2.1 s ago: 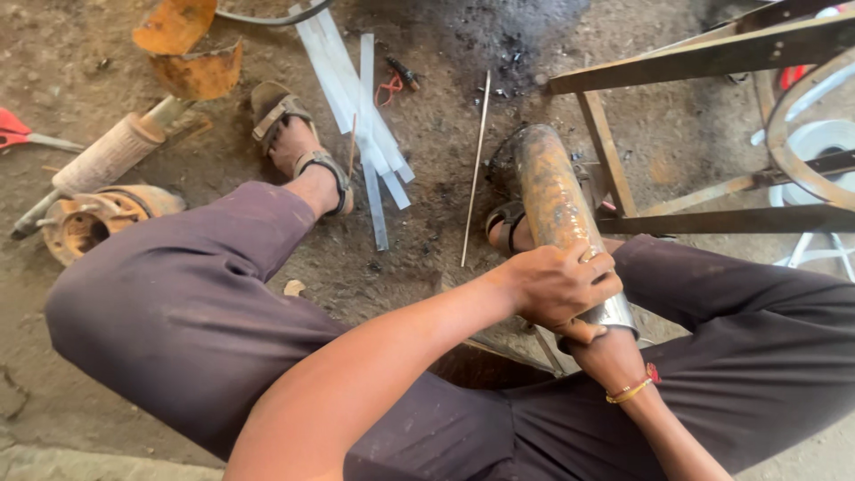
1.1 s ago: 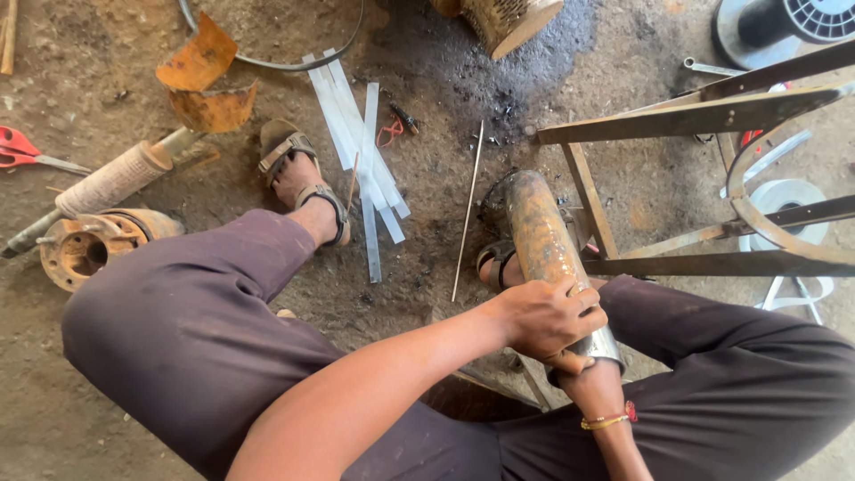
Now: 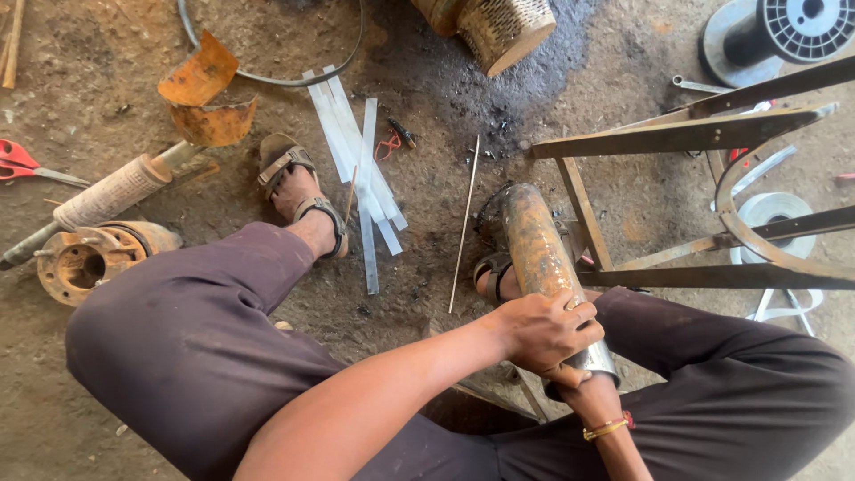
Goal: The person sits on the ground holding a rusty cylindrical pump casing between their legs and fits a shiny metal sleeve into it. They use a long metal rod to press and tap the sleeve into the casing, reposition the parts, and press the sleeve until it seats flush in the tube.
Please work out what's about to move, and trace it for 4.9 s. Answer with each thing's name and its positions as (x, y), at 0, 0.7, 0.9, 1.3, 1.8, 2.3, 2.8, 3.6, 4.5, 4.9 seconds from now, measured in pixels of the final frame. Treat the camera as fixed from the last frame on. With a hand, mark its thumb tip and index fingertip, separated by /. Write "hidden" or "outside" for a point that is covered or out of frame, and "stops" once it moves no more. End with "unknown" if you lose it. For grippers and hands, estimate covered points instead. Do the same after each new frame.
rusty metal cylindrical casing with shiny end: (548, 277) (548, 276) (548, 278) (548, 276) (548, 278) (548, 274) (547, 271) (566, 265) (598, 226) (583, 240)
left hand: (582, 384)/(589, 330) (584, 386)/(592, 334) (583, 387)/(592, 334) (582, 385)/(592, 333) (583, 387)/(587, 338) (581, 383)/(587, 336) (587, 383)/(588, 338) (602, 323)/(593, 305) (592, 215)/(583, 195) (575, 223)/(569, 199)
right hand: (557, 373)/(557, 351) (560, 376)/(564, 348) (561, 372)/(560, 347) (559, 376)/(561, 350) (551, 372)/(555, 352) (553, 374)/(554, 354) (554, 363)/(562, 337) (580, 344)/(585, 330) (574, 239)/(586, 241) (584, 259)/(597, 251)

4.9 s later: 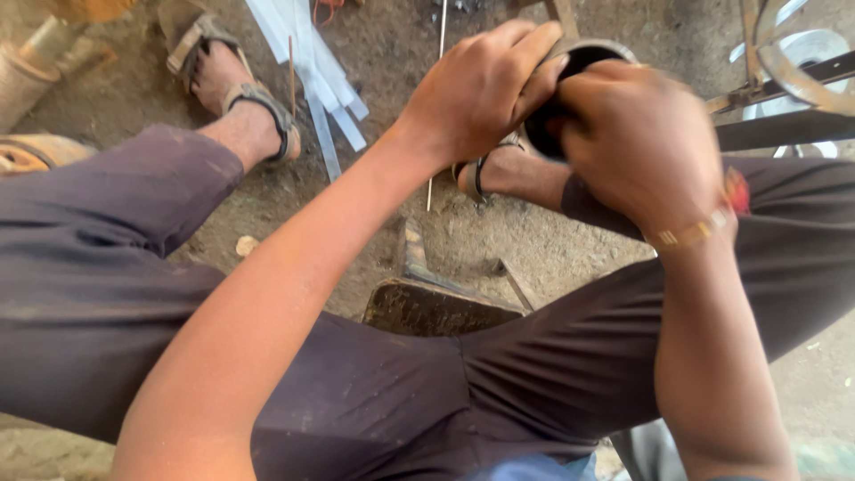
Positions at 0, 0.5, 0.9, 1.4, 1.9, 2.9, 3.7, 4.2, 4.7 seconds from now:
rusty metal cylindrical casing with shiny end: (568, 91) (512, 99) (505, 118) (534, 115) (547, 120) (517, 114) (534, 120) (534, 119) (529, 112)
left hand: (558, 66)/(551, 34) (489, 109)/(494, 41) (453, 116)/(513, 6) (511, 61)/(607, 9) (511, 66)/outside (528, 116)/(614, 91) (575, 148)/(640, 120) (579, 154)/(639, 124) (581, 160)/(599, 129)
right hand: (569, 116)/(586, 104) (552, 98)/(564, 105) (528, 108)/(544, 111) (547, 85)/(556, 89) (569, 122)/(596, 107) (511, 183)/(516, 189) (552, 221)/(546, 217) (553, 221)/(546, 214) (565, 207)/(559, 194)

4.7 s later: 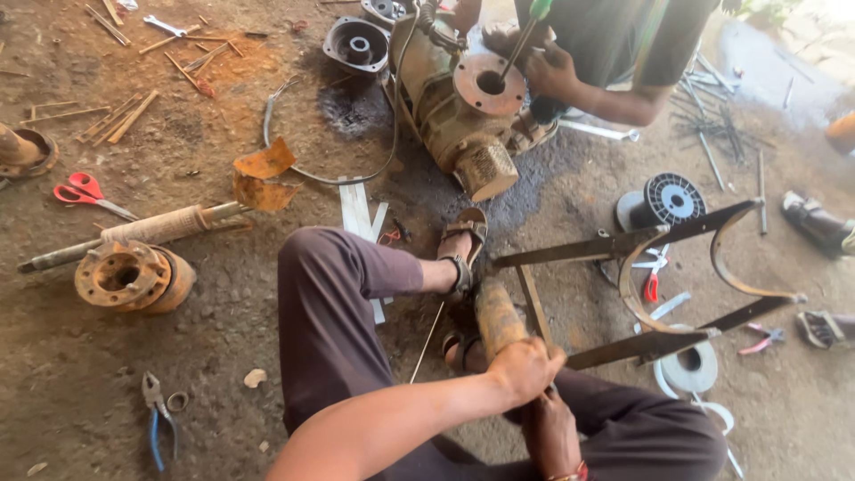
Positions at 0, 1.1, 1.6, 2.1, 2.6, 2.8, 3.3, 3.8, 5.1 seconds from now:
rusty metal cylindrical casing with shiny end: (505, 331) (500, 351) (504, 350) (496, 355) (491, 350) (498, 345) (500, 349) stops
left hand: (540, 371)/(551, 351) (514, 402)/(523, 388) (515, 402)/(519, 397) (514, 359)/(491, 347) (508, 369)/(490, 378) (511, 366)/(502, 379) (510, 371)/(505, 387) stops
right hand: (529, 411)/(525, 400) (486, 415)/(488, 403) (492, 398)/(489, 381) (468, 399)/(471, 378) (483, 388)/(482, 377) (488, 387)/(485, 375) (505, 387)/(499, 373) (492, 397)/(492, 381) (483, 405)/(493, 392)

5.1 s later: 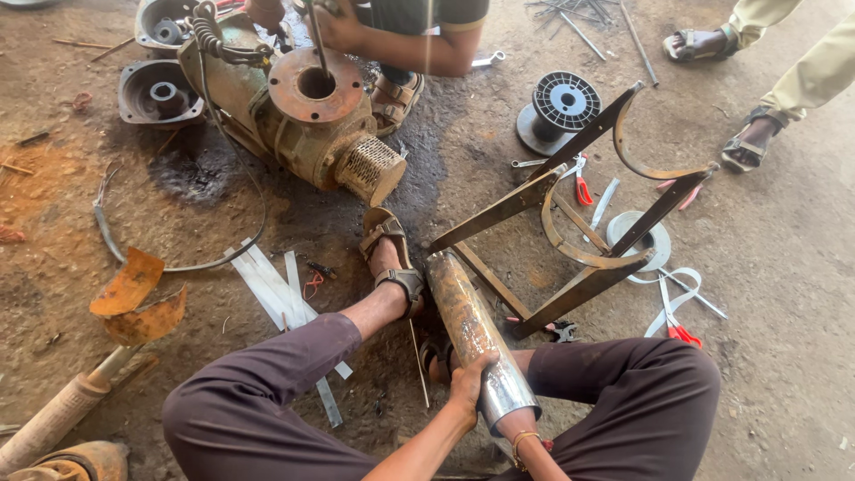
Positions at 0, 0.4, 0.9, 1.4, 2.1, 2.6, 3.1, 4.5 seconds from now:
right hand: (485, 388)/(488, 369) (487, 389)/(489, 370) (487, 387)/(489, 370) (489, 379)/(485, 365) (482, 386)/(484, 366) (498, 368)/(484, 353) (484, 372)/(479, 357) (480, 385)/(477, 364)

